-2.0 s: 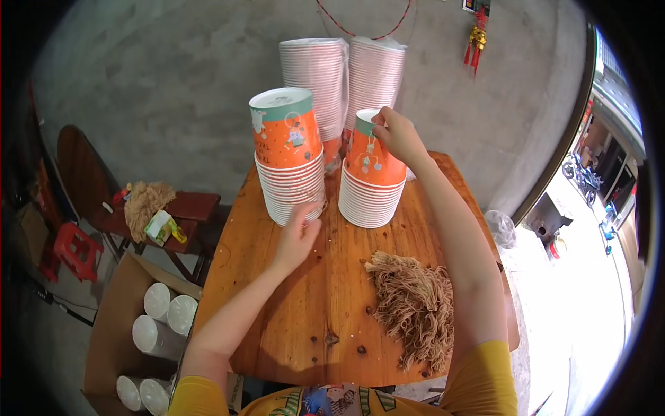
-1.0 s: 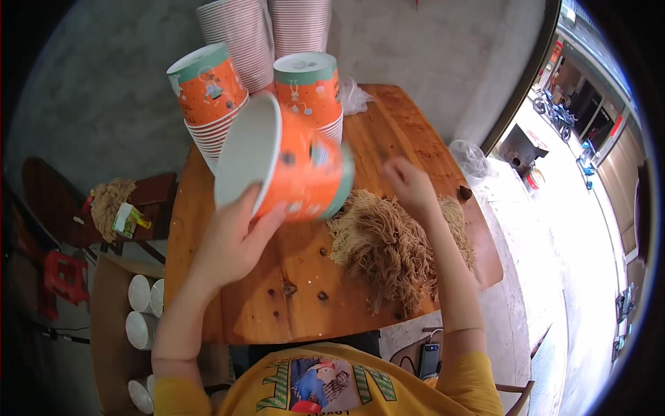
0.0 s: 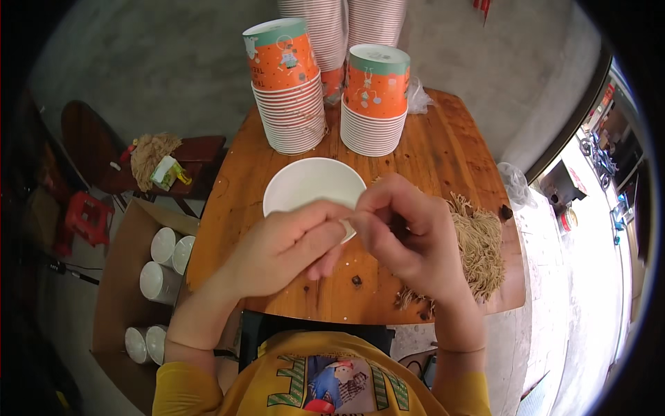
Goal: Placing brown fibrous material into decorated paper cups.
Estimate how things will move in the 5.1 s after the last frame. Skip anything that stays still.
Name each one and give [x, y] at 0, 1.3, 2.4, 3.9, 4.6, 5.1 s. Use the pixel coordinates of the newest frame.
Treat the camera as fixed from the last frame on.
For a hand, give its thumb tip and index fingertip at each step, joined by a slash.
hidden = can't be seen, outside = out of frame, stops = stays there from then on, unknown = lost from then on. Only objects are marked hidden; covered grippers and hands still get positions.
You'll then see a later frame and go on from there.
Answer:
orange and teal paper cup: [314, 198] [328, 206] stops
piece of brown twine: [350, 219] [361, 249] [349, 241] [351, 235] [353, 206] [360, 215]
left hand: [340, 234]/[357, 219] [346, 254]/[348, 222] [339, 246]/[344, 224] [332, 202]/[325, 201] [350, 219]/[353, 207] [359, 217]/[360, 219]
right hand: [358, 226]/[365, 225] [364, 253]/[364, 254] [350, 243]/[360, 243] [357, 238]/[363, 234] [355, 208]/[352, 208] [370, 226]/[372, 220]

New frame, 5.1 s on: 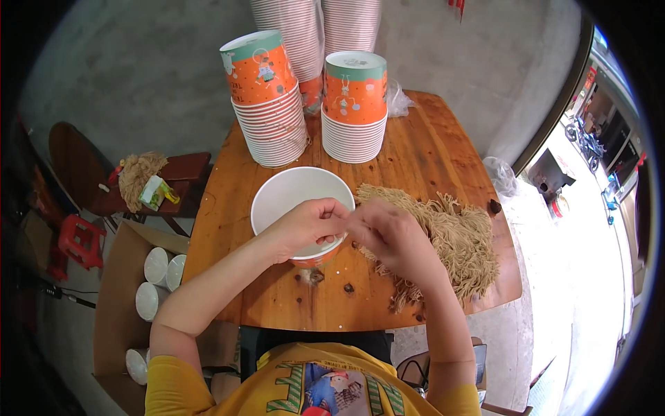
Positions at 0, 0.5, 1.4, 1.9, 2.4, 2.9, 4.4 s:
piece of brown twine: [347, 223] [365, 223] [353, 235] [355, 226] [353, 229] [351, 233] [350, 233]
left hand: [346, 225]/[347, 227] [354, 227]/[351, 232] [342, 230]/[345, 224] [345, 228]/[348, 215] [350, 227]/[353, 217] [348, 236]/[356, 220] [337, 237]/[339, 229]

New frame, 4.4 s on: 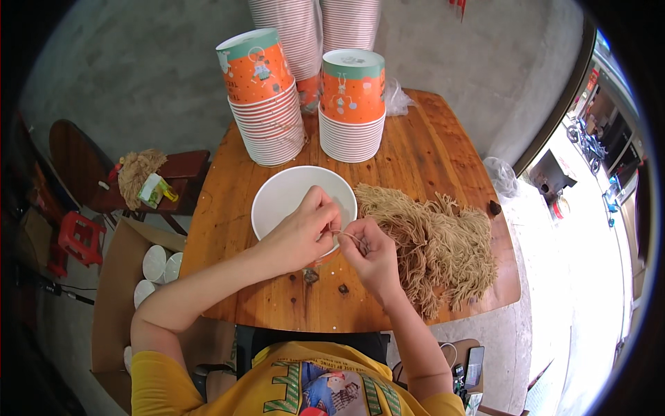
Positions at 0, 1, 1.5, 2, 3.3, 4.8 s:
right hand: [339, 239]/[346, 239] [345, 242]/[352, 244] [346, 237]/[351, 239] [349, 239]/[355, 231] [352, 238]/[354, 236] [354, 236]/[352, 232]

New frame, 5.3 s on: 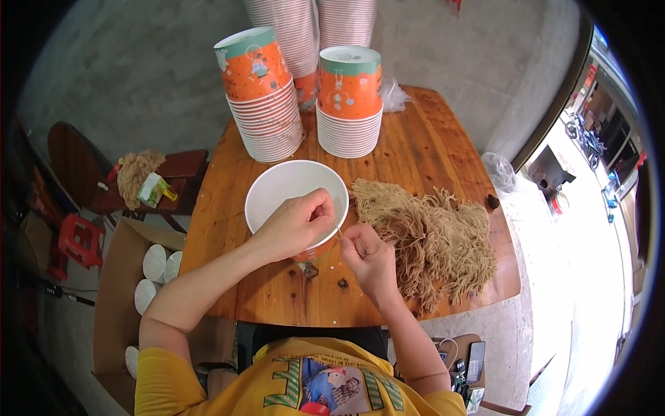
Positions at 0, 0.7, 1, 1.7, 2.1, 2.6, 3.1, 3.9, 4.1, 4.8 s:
orange and teal paper cup: [297, 209] [308, 211] [299, 217] [296, 222] [298, 223] [289, 216] [269, 221] [266, 226] stops
piece of brown twine: [339, 233] [331, 229] [324, 225] [322, 222] [324, 226] [294, 203] [274, 210] [262, 201] stops
left hand: [328, 221]/[324, 219] [304, 254]/[299, 242] [323, 230]/[317, 229] [301, 263]/[292, 264] [296, 270]/[292, 269] [228, 208]/[244, 204] [274, 259]/[289, 241] [268, 251]/[289, 234] [272, 253]/[294, 237] [280, 258]/[300, 242]
right hand: [342, 241]/[346, 242] [343, 218]/[341, 215] [330, 219]/[329, 216] [333, 211]/[336, 210] [339, 213]/[344, 214] [367, 191]/[351, 191] [318, 231]/[306, 222] [299, 235]/[287, 215] [306, 238]/[293, 217] [315, 236]/[300, 218]

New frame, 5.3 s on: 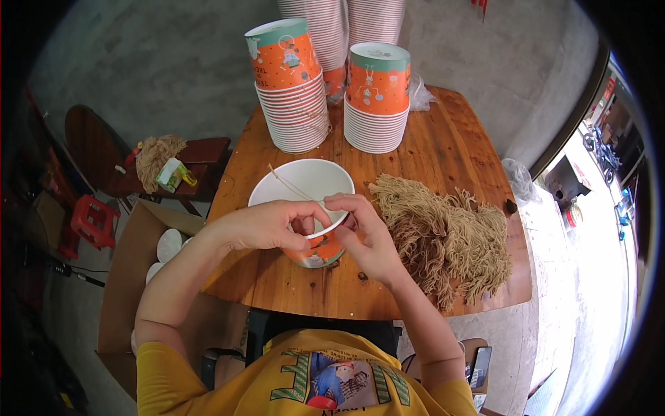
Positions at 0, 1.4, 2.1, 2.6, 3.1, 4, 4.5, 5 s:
orange and teal paper cup: [303, 212] [320, 205] [320, 205] [320, 205] [327, 204] [322, 206] [323, 207] [328, 208]
piece of brown twine: [295, 189] [344, 206] [339, 201] [339, 199] [350, 203] [347, 191] [346, 190] [351, 196]
left hand: [308, 250]/[326, 232] [390, 260]/[386, 254] [359, 246]/[347, 244] [349, 228]/[341, 234] [336, 253]/[332, 238] [331, 237]/[343, 219] [341, 229]/[348, 227] [344, 217]/[342, 222]
right hand: [343, 234]/[330, 209] [420, 238]/[385, 217] [368, 251]/[370, 222] [364, 237]/[365, 231] [365, 249]/[369, 244] [350, 236]/[360, 233] [351, 237]/[359, 233] [379, 235]/[379, 223]

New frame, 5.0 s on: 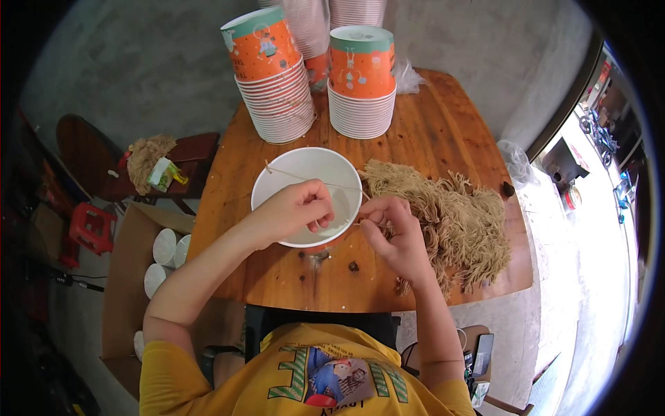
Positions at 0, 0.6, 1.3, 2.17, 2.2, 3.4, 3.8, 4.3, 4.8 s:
piece of brown twine: [336, 185] [347, 198] [331, 186] [357, 212] [357, 212] [341, 217] [341, 200] [350, 206] [349, 205]
left hand: [329, 207]/[328, 213] [347, 200]/[357, 203] [356, 211]/[359, 213] [359, 203]/[360, 209] [358, 204]/[360, 210] [356, 206]/[359, 204] [355, 214]/[356, 195] stops
right hand: [367, 225]/[366, 212] [371, 216]/[370, 199] [352, 193]/[353, 183] [374, 208]/[375, 207] [369, 210]/[371, 208] [353, 224]/[356, 219] [374, 212]/[358, 198] [371, 213]/[376, 211] [363, 217]/[366, 211]

